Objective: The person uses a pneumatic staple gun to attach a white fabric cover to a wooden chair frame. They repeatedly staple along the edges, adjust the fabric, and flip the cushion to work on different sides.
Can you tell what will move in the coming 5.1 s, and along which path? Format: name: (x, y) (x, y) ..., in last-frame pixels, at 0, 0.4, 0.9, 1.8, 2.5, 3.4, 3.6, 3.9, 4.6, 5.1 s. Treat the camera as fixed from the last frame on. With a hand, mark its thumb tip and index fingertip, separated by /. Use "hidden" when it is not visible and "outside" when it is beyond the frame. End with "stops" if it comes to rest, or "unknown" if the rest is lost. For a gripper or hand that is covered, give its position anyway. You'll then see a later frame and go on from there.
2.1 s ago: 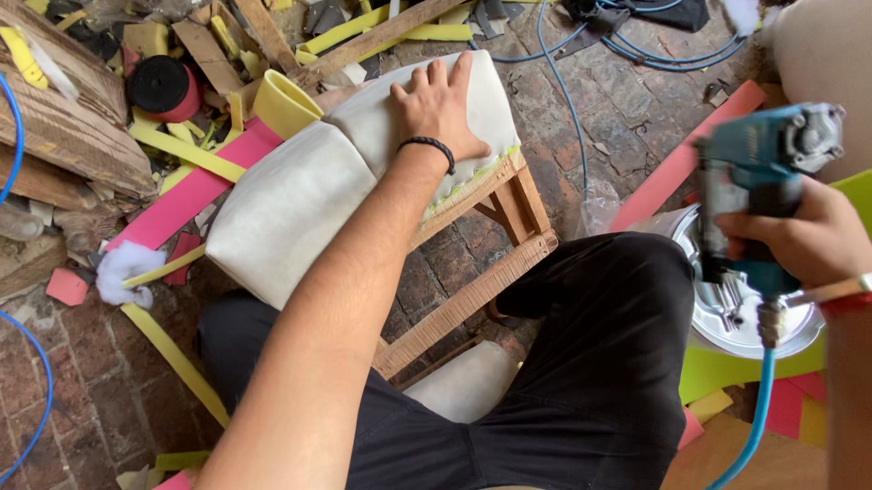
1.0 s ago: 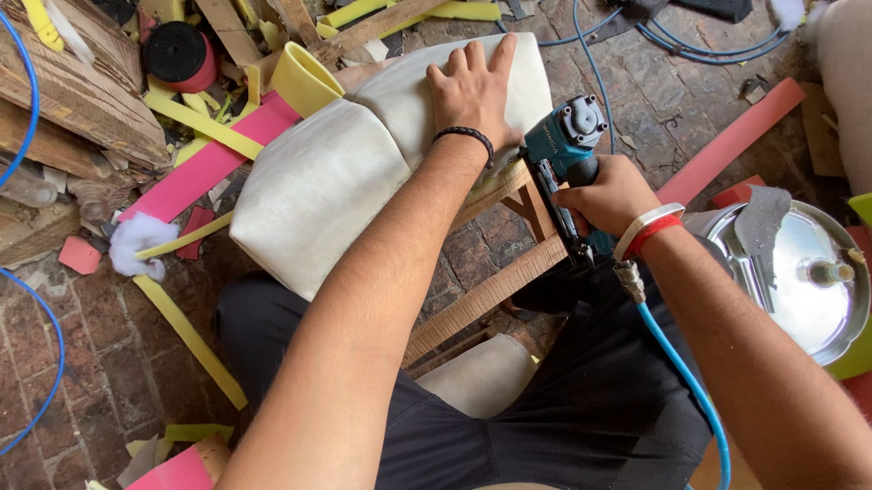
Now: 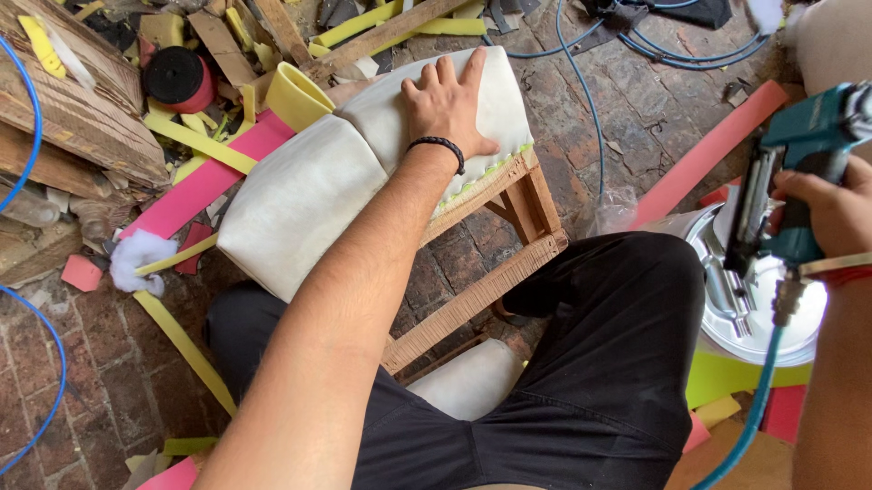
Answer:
blue pneumatic staple gun: (800, 170) (752, 228) (725, 243) (428, 250) (398, 248) (783, 266) (766, 273) (759, 273) (696, 248) (696, 248)
left hand: (490, 152)/(474, 45) (484, 156)/(473, 52) (445, 149)/(398, 77) (423, 200)/(410, 78) (418, 186)/(415, 75) (428, 218)/(408, 92) (425, 220)/(406, 96) (432, 217)/(409, 99) (320, 185)/(272, 165) (316, 183)/(270, 161)
right hand: (779, 178)/(785, 181) (734, 263)/(765, 246) (702, 275)/(736, 241) (473, 239)/(481, 238) (455, 247)/(461, 247) (745, 279)/(780, 262) (722, 291)/(763, 266) (711, 245)/(737, 229) (530, 91)/(500, 129) (519, 89)/(513, 108)

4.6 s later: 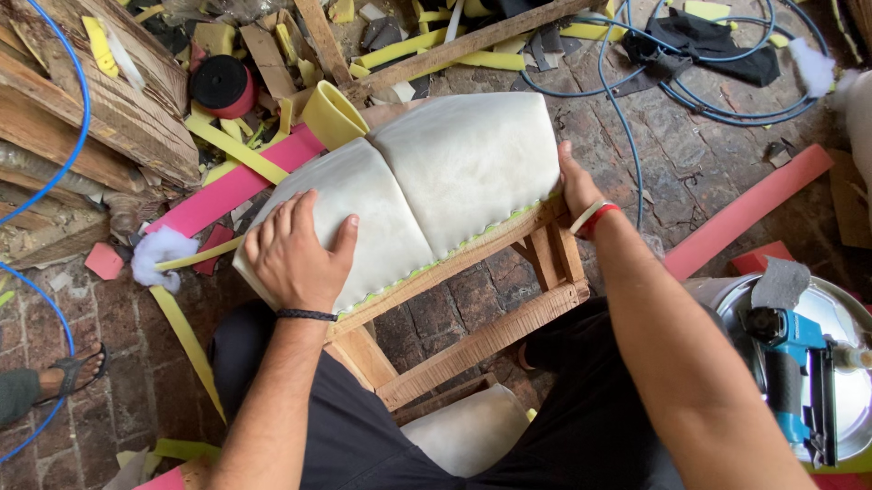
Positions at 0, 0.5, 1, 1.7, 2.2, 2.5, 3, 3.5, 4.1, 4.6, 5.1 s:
wooden chair frame with white cushion: (429, 231) (419, 231) (395, 187) (403, 211) (310, 250) (277, 247) (420, 206) (420, 204) (427, 198) (401, 191) (395, 175)
left hand: (352, 216)/(308, 191) (348, 214)/(306, 187) (309, 127)/(281, 122) (321, 162)/(283, 153) (133, 260)/(133, 268) (94, 295)/(99, 296) (288, 201)/(283, 197) (256, 204)/(253, 177) (274, 189)/(278, 167) (208, 183)/(235, 159) (407, 238)/(411, 239)
right hand: (570, 140)/(534, 172) (559, 138)/(550, 152) (513, 178)/(531, 179) (519, 188)/(519, 172) (392, 211)/(402, 186) (336, 211)/(356, 187) (525, 179)/(530, 170) (547, 223)/(556, 204) (418, 210)/(429, 157) (389, 167)/(401, 122) (367, 122)/(379, 82)

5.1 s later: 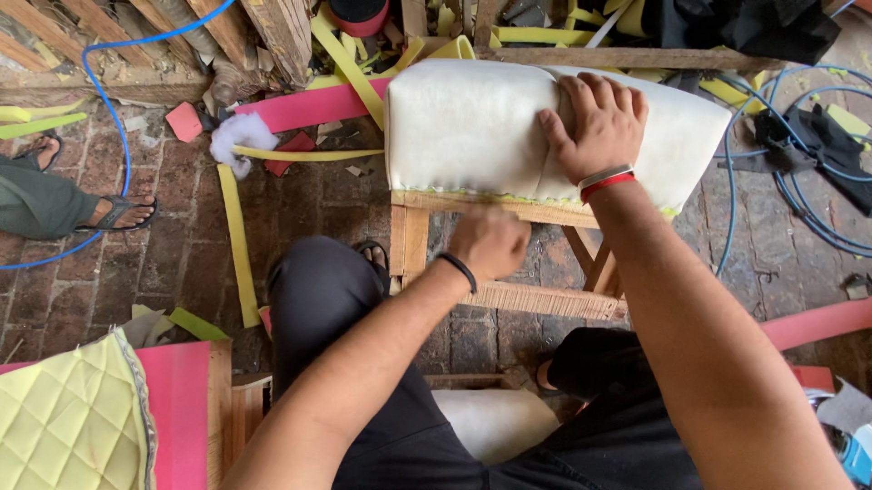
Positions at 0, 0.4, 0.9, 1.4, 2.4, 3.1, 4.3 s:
wooden chair frame with white cushion: (538, 170) (540, 158) (543, 144) (546, 161) (542, 199) (544, 200) (538, 219)
left hand: (512, 233)/(513, 234) (515, 184)/(506, 179) (516, 174)/(506, 183) (525, 221)/(519, 231) (521, 290)/(503, 294) (545, 311)/(528, 321) (560, 374)/(532, 369)
right hand: (543, 111)/(567, 76) (538, 93)/(565, 58) (544, 101)/(571, 67) (541, 116)/(568, 80) (526, 205)/(568, 138) (531, 240)/(565, 166) (500, 185)/(530, 167)

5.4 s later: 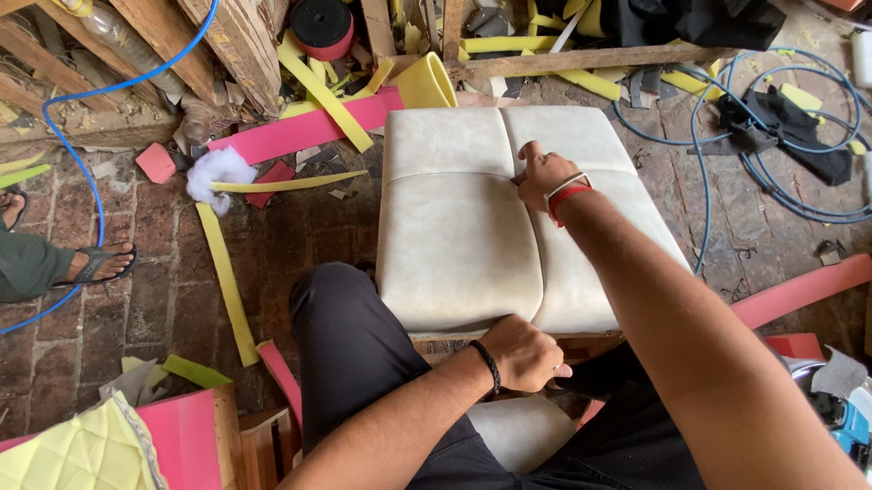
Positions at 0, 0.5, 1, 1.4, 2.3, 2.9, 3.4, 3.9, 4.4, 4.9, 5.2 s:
blue pneumatic staple gun: (847, 419) (847, 419) (847, 419) (847, 419) (847, 419) (847, 419) (847, 419) (836, 435) (823, 365) (559, 291) (548, 291)
wooden chair frame with white cushion: (525, 225) (525, 220) (528, 201) (523, 190) (526, 223) (529, 217) (528, 205) (530, 198) (523, 200) (526, 196) (529, 195)
left hand: (569, 372)/(533, 372) (562, 348)/(544, 333) (559, 220)/(533, 223) (566, 170)/(541, 169) (565, 330)/(533, 338) (565, 314)/(536, 321) (562, 211)/(536, 220) (566, 180)/(546, 192) (563, 177)/(541, 192) (570, 170)/(550, 184) (571, 173)/(550, 187)
right hand: (529, 184)/(528, 156) (530, 202)/(527, 182) (561, 160)/(587, 125) (553, 133)/(579, 98) (530, 235)/(543, 194) (493, 180)/(510, 158) (605, 189)/(612, 162) (783, 439)/outside (766, 374)/(772, 369) (532, 298)/(535, 300) (524, 302)/(526, 288)

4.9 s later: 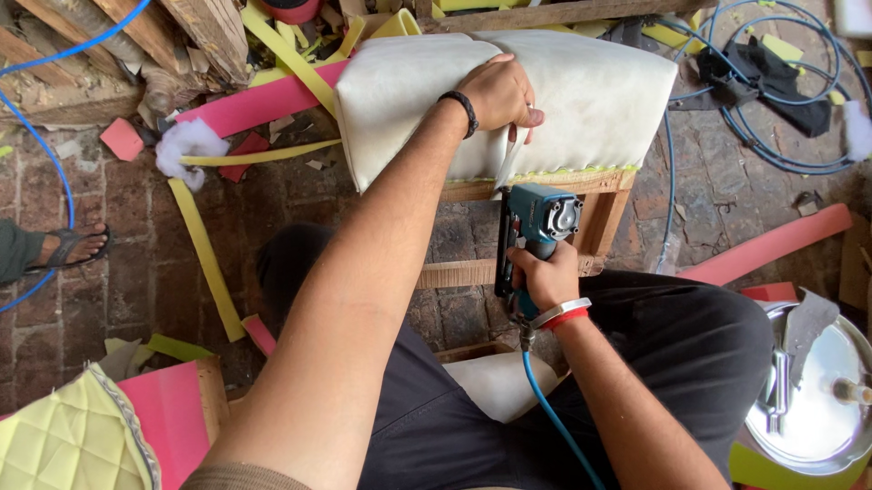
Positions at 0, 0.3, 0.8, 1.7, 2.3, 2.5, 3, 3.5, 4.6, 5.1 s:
blue pneumatic staple gun: (535, 238) (523, 239) (523, 238) (535, 267) (506, 283) (501, 277) (490, 277) (491, 272) (492, 257) (504, 260)
left hand: (544, 117)/(525, 132) (546, 120)/(525, 135) (547, 119)/(526, 136) (497, 238)/(480, 238) (469, 245)/(475, 234) (469, 236)/(480, 226) (468, 235)/(475, 232) (464, 235)/(469, 241) (463, 222)/(466, 223) (484, 198)/(483, 205)
right hand: (512, 252)/(515, 254) (504, 256)/(506, 243) (503, 259)/(505, 254) (544, 256)/(525, 252) (522, 280)/(496, 268) (518, 272)/(507, 279) (509, 275)/(503, 292) (508, 262)/(503, 282) (512, 249)/(508, 271) (526, 254)/(500, 244)

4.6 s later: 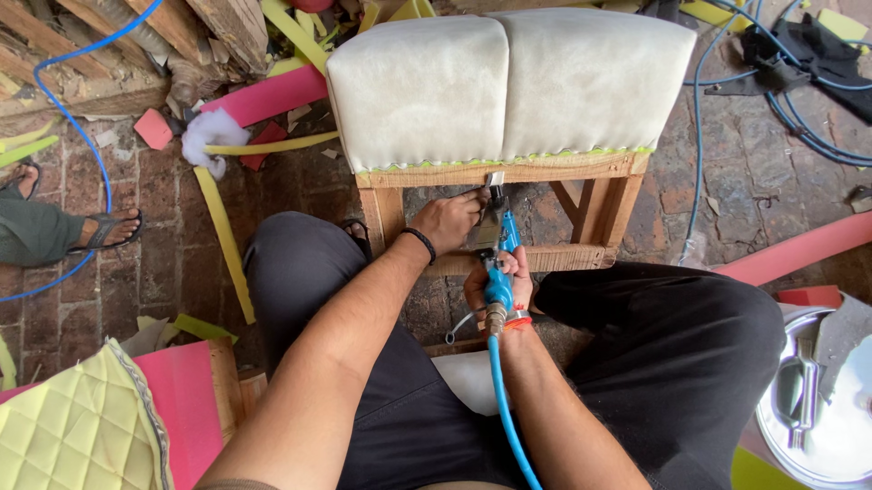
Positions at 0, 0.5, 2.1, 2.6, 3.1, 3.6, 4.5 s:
blue pneumatic staple gun: (500, 252) (513, 254) (863, 399) stops
wooden chair frame with white cushion: (504, 133) (504, 133) (510, 168) (513, 160) (513, 160) (513, 160) (519, 143)
left hand: (474, 215)/(477, 216) (492, 191)/(492, 198) (482, 139)/(458, 97) (489, 139)/(467, 94) (488, 140)/(466, 94) (487, 138)/(466, 95) (494, 136)/(466, 90)
right hand: (523, 244)/(517, 266) (537, 250)/(510, 238) (801, 355)/(760, 346) unknown

